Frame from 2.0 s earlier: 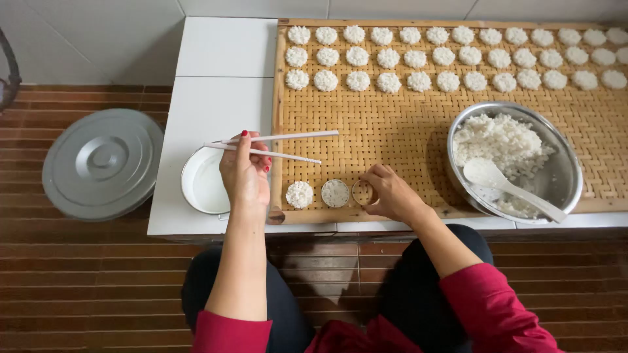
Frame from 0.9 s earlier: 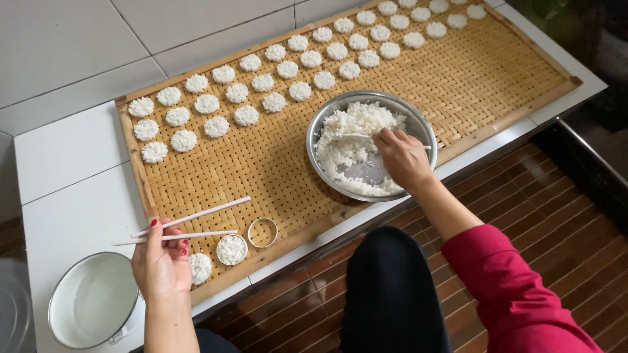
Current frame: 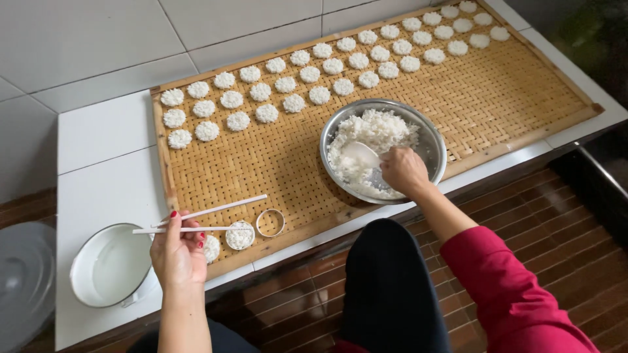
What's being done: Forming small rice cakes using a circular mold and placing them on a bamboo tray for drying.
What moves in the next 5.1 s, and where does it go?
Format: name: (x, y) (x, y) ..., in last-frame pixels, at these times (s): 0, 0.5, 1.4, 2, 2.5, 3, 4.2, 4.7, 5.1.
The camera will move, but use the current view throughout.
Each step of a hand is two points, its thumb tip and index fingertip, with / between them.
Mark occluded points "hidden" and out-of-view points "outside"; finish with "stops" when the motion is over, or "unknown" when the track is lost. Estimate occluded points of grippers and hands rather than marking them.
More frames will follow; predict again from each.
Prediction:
white plastic rice paddle: (373, 160) (366, 167) (380, 177) (379, 180) (387, 177) (381, 182) (287, 211) (278, 213) (271, 212)
white chopstick: (192, 229) (205, 222) (204, 223) (202, 223) (201, 224) (202, 224) (217, 227) (224, 228) (223, 226)
white chopstick: (210, 210) (221, 204) (221, 205) (219, 205) (219, 206) (219, 206) (224, 220) (232, 221) (231, 222)
left hand: (173, 214)/(182, 213) (184, 207)/(193, 207) (185, 208)/(192, 207) (182, 209)/(191, 208) (183, 208)/(191, 208) (182, 210)/(191, 209) (217, 215)/(221, 212) (226, 215)/(230, 215) (227, 216)/(231, 215)
right hand: (390, 162)/(384, 167) (376, 172)/(373, 166) (391, 182)/(390, 175) (390, 187)/(389, 180) (396, 180)/(394, 176) (393, 186)/(390, 181) (305, 216)/(311, 212) (307, 219)/(297, 204) (300, 220)/(292, 205)

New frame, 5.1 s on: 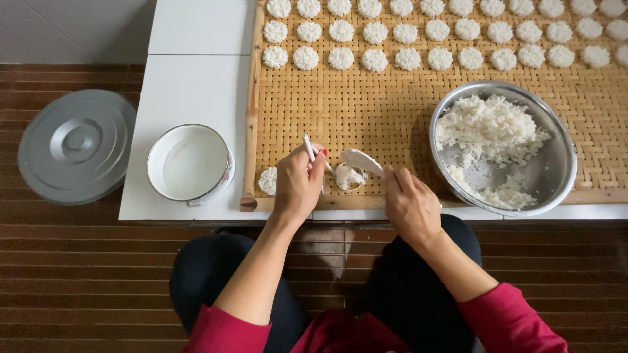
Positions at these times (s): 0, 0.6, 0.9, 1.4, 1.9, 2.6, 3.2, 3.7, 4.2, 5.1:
white plastic rice paddle: (373, 166) (477, 150) (474, 161) (482, 166) (482, 166) (482, 166) (482, 166) (482, 166) (485, 160) (489, 178)
white chopstick: (314, 163) (315, 166) (315, 164) (309, 162) (309, 160) (319, 166) (294, 158) (338, 178) (336, 177) (333, 171)
white chopstick: (324, 161) (324, 162) (327, 161) (321, 157) (320, 155) (341, 152) (393, 163) (383, 180) (333, 152) (328, 147)
left hand: (322, 154)/(326, 155) (323, 154)/(325, 155) (324, 154)/(326, 151) (316, 149)/(319, 149) (315, 146)/(320, 148) (310, 146)/(319, 145) (299, 145)/(306, 147) (348, 177)/(357, 161) (344, 165)/(353, 164) (343, 156)/(347, 159)
right hand: (389, 183)/(386, 165) (494, 170)/(499, 153) (485, 166)/(491, 159) (371, 185)/(365, 172) (363, 181)/(362, 175) (370, 159)/(363, 145) (402, 153)/(396, 161) (386, 178)/(377, 182) (506, 175)/(502, 176) (514, 200)/(508, 185)

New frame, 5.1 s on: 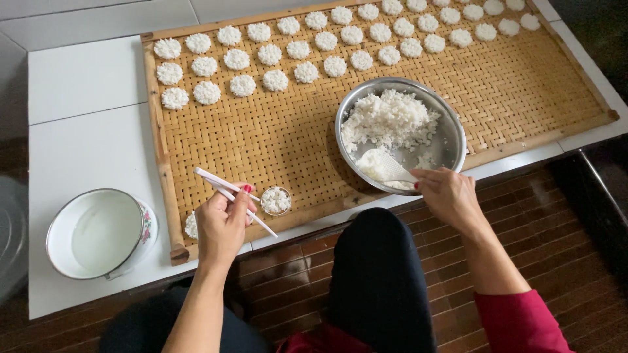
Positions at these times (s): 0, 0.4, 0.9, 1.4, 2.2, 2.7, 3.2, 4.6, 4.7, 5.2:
white plastic rice paddle: (396, 172) (381, 168) (286, 193) (293, 191) (387, 172) stops
white chopstick: (240, 207) (227, 210) (225, 203) (217, 203) (204, 204) (201, 205) (199, 205) (194, 202) (199, 203) (242, 214)
white chopstick: (229, 184) (208, 185) (209, 188) (203, 192) (181, 194) (181, 195) (179, 194) (174, 190) (179, 189) (230, 186)
left hand: (246, 190)/(253, 191) (226, 191)/(233, 188) (222, 186)/(227, 181) (217, 189)/(224, 184) (203, 188)/(212, 184) (198, 190)/(209, 187) (197, 190)/(208, 186) (191, 185)/(203, 184) (197, 186)/(206, 184) (250, 193)/(259, 188)
right hand: (421, 187)/(413, 174) (408, 183)/(402, 170) (311, 201)/(300, 194) (318, 202)/(308, 197) (313, 185)/(311, 182) (288, 193)/(280, 189) (258, 196)/(265, 190) (268, 202)/(268, 198) (265, 206)/(266, 202) (258, 218)/(248, 189)

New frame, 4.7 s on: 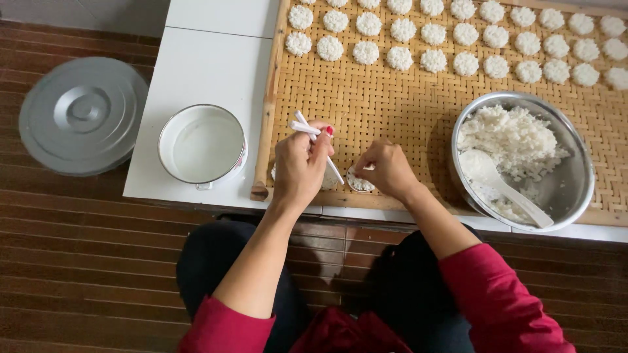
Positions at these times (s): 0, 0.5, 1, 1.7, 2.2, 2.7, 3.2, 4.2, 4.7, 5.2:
white chopstick: (320, 148) (348, 173) (367, 178) (337, 162) (335, 160) (336, 159) (348, 164) (347, 163) (346, 163) (339, 158)
white chopstick: (307, 128) (346, 142) (411, 155) (408, 162) (410, 159) (406, 160) (418, 161) (419, 165) (419, 166) (411, 167)
left hand: (326, 132)/(331, 132) (364, 156)/(372, 153) (382, 169)/(387, 152) (344, 148)/(347, 159) (340, 146)/(344, 159) (344, 146)/(346, 161) (361, 153)/(362, 167) (356, 154)/(358, 164) (356, 153)/(356, 164) (347, 147)/(349, 159)
right hand: (354, 174)/(356, 170) (360, 182)/(361, 151) (397, 168)/(413, 132) (412, 159)/(408, 160) (417, 156)/(409, 156) (413, 159)/(407, 161) (420, 159)/(411, 162) (425, 162)/(417, 167) (421, 162)/(413, 166) (417, 162)/(411, 166)

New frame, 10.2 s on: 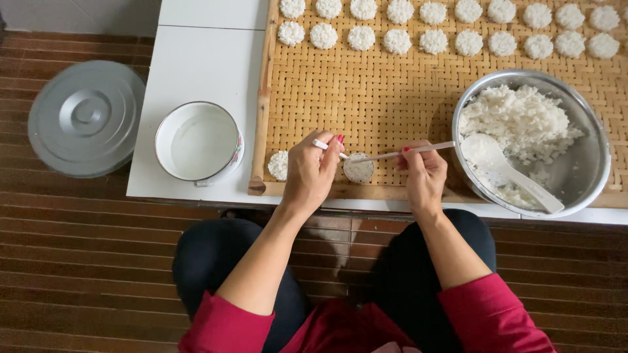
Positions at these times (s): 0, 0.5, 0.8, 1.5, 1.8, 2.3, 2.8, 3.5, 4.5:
white chopstick: (403, 153) (399, 155) (396, 157) (408, 159) (412, 161) (414, 158) (411, 159) (423, 153) (420, 150)
right hand: (408, 149)/(400, 153) (404, 151)/(395, 157) (398, 154)/(390, 160) (414, 155)/(406, 160) (416, 154)/(408, 159) (416, 153)/(408, 160) (414, 156)/(406, 161) (426, 149)/(418, 154) (424, 146)/(414, 151)

